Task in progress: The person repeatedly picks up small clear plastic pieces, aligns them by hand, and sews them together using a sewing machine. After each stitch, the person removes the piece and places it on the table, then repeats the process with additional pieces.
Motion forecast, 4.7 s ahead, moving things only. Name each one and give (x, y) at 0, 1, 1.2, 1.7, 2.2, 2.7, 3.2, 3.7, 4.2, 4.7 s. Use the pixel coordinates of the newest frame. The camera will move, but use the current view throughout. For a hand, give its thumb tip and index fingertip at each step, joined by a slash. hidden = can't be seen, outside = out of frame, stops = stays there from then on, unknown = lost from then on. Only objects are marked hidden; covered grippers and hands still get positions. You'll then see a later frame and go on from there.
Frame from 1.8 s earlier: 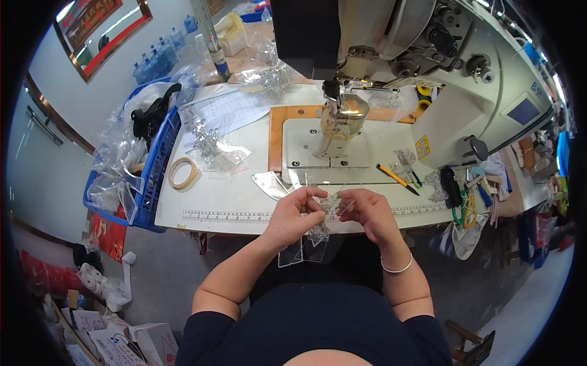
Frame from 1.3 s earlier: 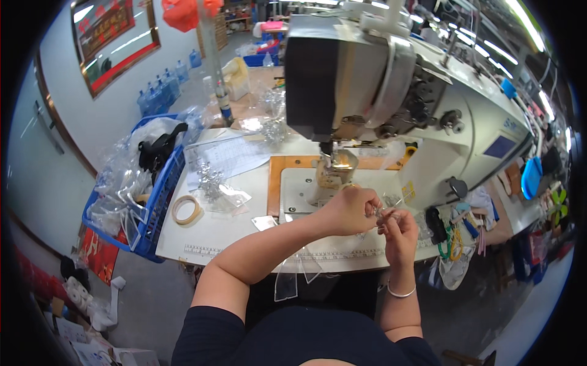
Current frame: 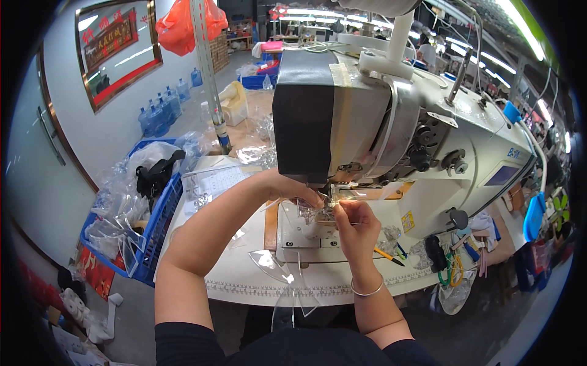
clear plastic piece with silver rhinestone ornament: (316, 210) (318, 210) (318, 210) (318, 210) (320, 210) (322, 209) (283, 223) (279, 260) (286, 263) (291, 249)
left hand: (321, 206)/(327, 191) (317, 201)/(330, 176) (317, 201)/(332, 175) (318, 200)/(332, 171) (318, 199)/(328, 172) (319, 195)/(325, 172) (277, 230)/(268, 213) (272, 259)/(266, 244) (283, 264)/(279, 251) (288, 262)/(283, 253)
right hand: (339, 207)/(341, 206) (343, 196)/(347, 198) (345, 196)/(348, 198) (345, 196)/(347, 201) (346, 192)/(349, 202) (347, 191)/(347, 197) (393, 262)/(396, 247) (401, 253)/(402, 248) (407, 243)/(408, 239) (383, 256)/(382, 242)

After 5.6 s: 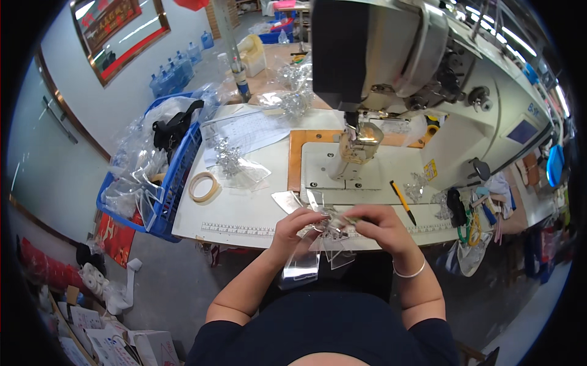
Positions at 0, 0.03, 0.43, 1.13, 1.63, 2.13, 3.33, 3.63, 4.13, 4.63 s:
clear plastic piece with silver rhinestone ornament: (327, 227) (326, 225) (325, 230) (316, 222) (314, 203) (318, 198) stops
small thread snips: (347, 220) (347, 216) (366, 227) (367, 219) (360, 210) (365, 202) (366, 202) (367, 203) (366, 204) (339, 240)
left hand: (319, 226)/(322, 212) (318, 228)/(321, 214) (314, 232)/(323, 227) (311, 225)/(310, 208) (310, 199)/(307, 192) (305, 194)/(311, 188) (319, 200)/(316, 189) (321, 203)/(315, 188) (321, 204)/(315, 188) (308, 202)/(322, 182)
right hand: (355, 226)/(344, 216) (354, 224)/(343, 214) (363, 233)/(355, 223) (366, 226)/(360, 223) (334, 215)/(336, 205) (345, 199)/(347, 200) (344, 199)/(344, 203) (345, 202)/(343, 205) (341, 206)/(343, 203) (345, 221)/(338, 215)

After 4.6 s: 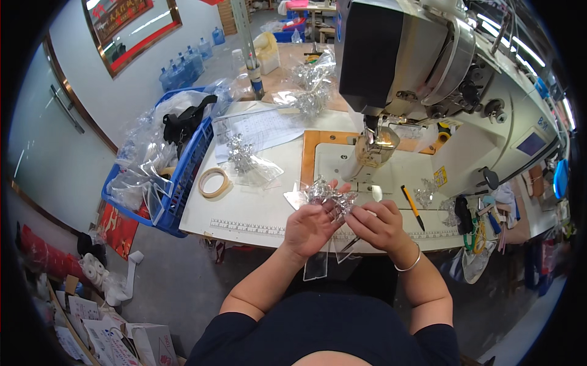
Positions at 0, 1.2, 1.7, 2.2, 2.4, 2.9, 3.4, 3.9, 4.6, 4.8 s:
clear plastic piece with silver rhinestone ornament: (330, 198) (326, 192) (322, 193) (321, 196) (319, 198) (323, 203) (314, 187) (323, 194) (328, 193) (322, 193)
small thread snips: (353, 242) (362, 200) (363, 204) (340, 226) (340, 230) (346, 244) (408, 197) (420, 203) stops
left hand: (322, 203)/(336, 183) (331, 194)/(326, 171) (329, 193)/(322, 171) (326, 197)/(326, 177) (326, 196)/(329, 179) (325, 207)/(335, 189) (307, 181)/(317, 171) (317, 187)/(327, 176) (323, 188)/(332, 175) (321, 190)/(330, 178)
right hand: (358, 223)/(351, 216) (347, 202)/(350, 197) (351, 201)/(355, 197) (348, 214)/(339, 192) (345, 216)/(338, 196) (346, 225)/(343, 209) (400, 203)/(413, 185) (350, 214)/(343, 204) (350, 213)/(338, 204) (348, 211)/(337, 203)

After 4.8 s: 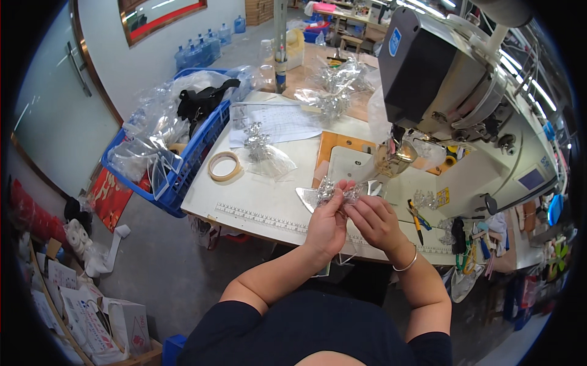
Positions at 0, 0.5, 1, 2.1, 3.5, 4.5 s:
clear plastic piece with silver rhinestone ornament: (337, 193) (360, 194) (370, 182) (385, 149) stops
left hand: (336, 190)/(345, 180) (364, 197)/(364, 189) (374, 187)/(372, 179) (386, 149)/(383, 140) (380, 148)/(379, 138) (373, 139)/(373, 135)
right hand: (359, 214)/(352, 205) (379, 199)/(378, 192) (394, 185)/(393, 182) (402, 147)/(402, 150) (401, 149)/(397, 149) (405, 148)/(403, 150)

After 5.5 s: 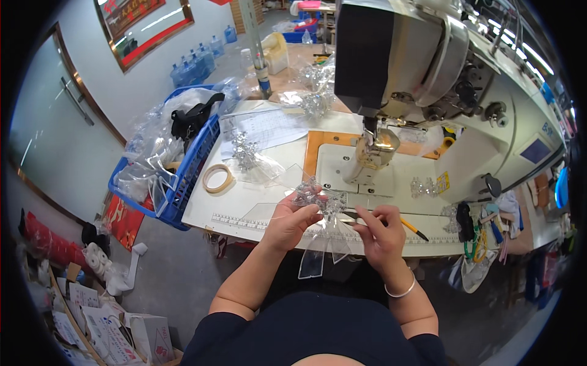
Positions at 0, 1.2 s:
clear plastic piece with silver rhinestone ornament: (319, 203) (339, 223)
small thread snips: (360, 220) (380, 218)
left hand: (315, 206)/(318, 187) (335, 235)/(344, 225)
right hand: (360, 223)/(363, 207) (377, 218)/(369, 211)

